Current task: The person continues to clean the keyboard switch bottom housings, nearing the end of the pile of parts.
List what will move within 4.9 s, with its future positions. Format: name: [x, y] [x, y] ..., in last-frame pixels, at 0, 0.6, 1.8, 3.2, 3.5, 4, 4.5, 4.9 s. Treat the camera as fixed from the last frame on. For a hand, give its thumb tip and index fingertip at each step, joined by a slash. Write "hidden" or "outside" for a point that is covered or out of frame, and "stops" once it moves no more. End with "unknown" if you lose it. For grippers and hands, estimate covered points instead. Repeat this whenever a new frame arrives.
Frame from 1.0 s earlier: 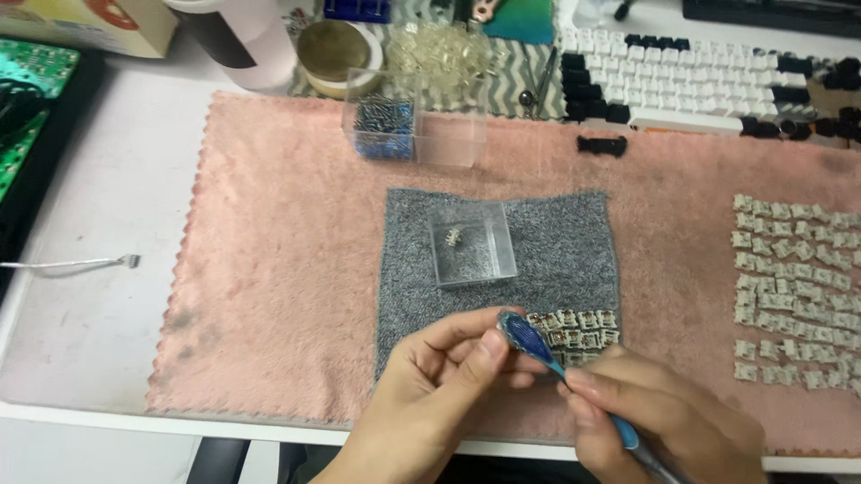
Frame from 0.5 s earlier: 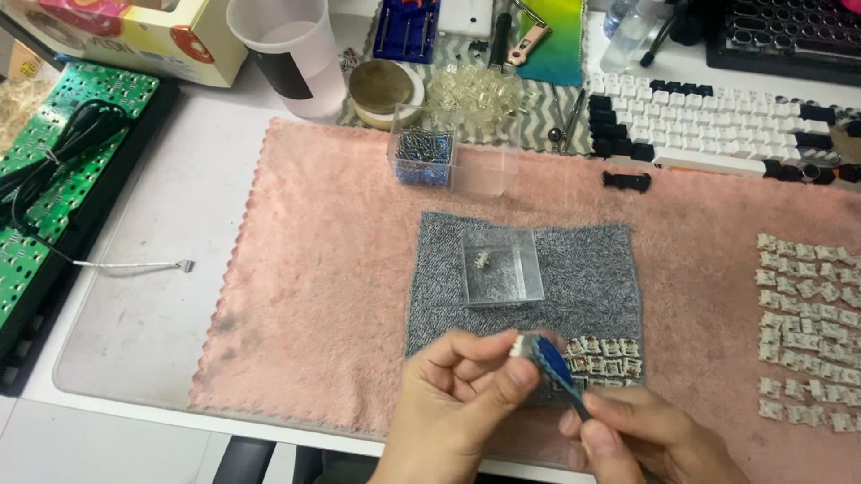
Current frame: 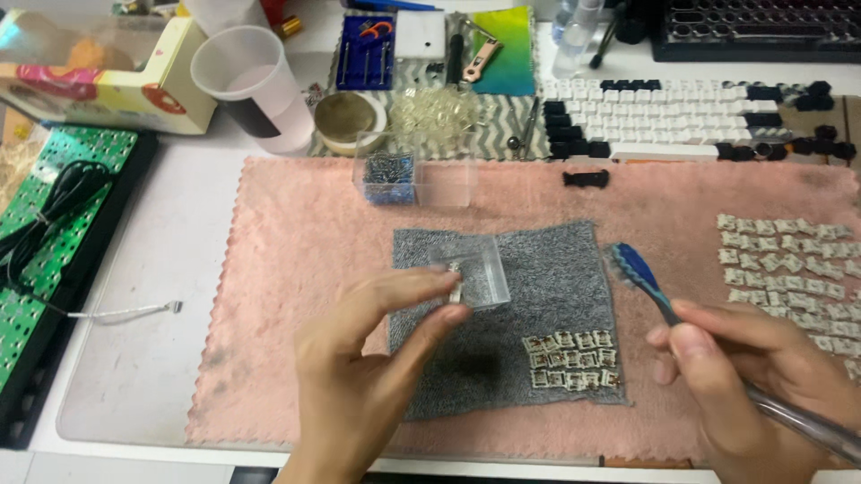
blue and gray toothbrush: [713, 363] [726, 372] [696, 464] [677, 450] [668, 448] [698, 448] [689, 458] [683, 466]
white switch bottom housing: [533, 344] [558, 341] [562, 376] [548, 391] [552, 397] [556, 410] [561, 424] [524, 395]
left hand: [460, 312]/[451, 287] [529, 379]/[561, 349] [551, 395]/[537, 369] [548, 398]/[498, 311] [554, 407]/[506, 316] [535, 431]/[565, 348] [566, 442]/[524, 320] [548, 413]/[542, 394]
right hand: [686, 318]/[681, 298] [683, 329]/[677, 306] [644, 423]/[630, 397] [619, 421]/[604, 405] [610, 426]/[591, 408] [631, 439]/[604, 426] [619, 438]/[596, 428] [619, 443]/[604, 426]

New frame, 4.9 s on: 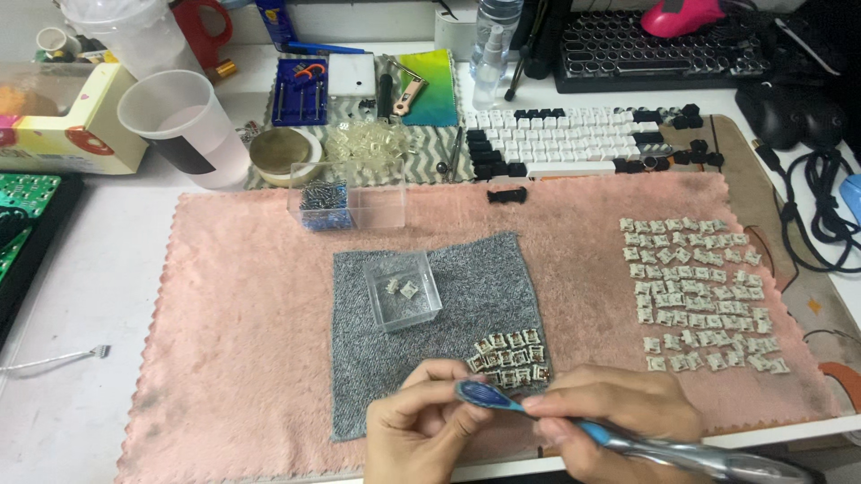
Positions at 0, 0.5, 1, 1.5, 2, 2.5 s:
blue and gray toothbrush: [595, 432] [595, 425] [613, 422] [628, 398] [633, 389] [626, 396]
white switch bottom housing: [470, 397] [469, 371] [489, 372] [395, 299] [403, 307] [403, 307]
left hand: [489, 409]/[482, 392] [469, 398]/[461, 348] [497, 391]/[477, 361] [404, 314]/[392, 289] [433, 351]/[436, 341] [475, 373]/[477, 342]
right hand: [544, 421]/[529, 407] [546, 408]/[532, 391] [562, 400]/[553, 378] [581, 366]/[570, 343] [587, 354]/[578, 332] [582, 365]/[573, 345]

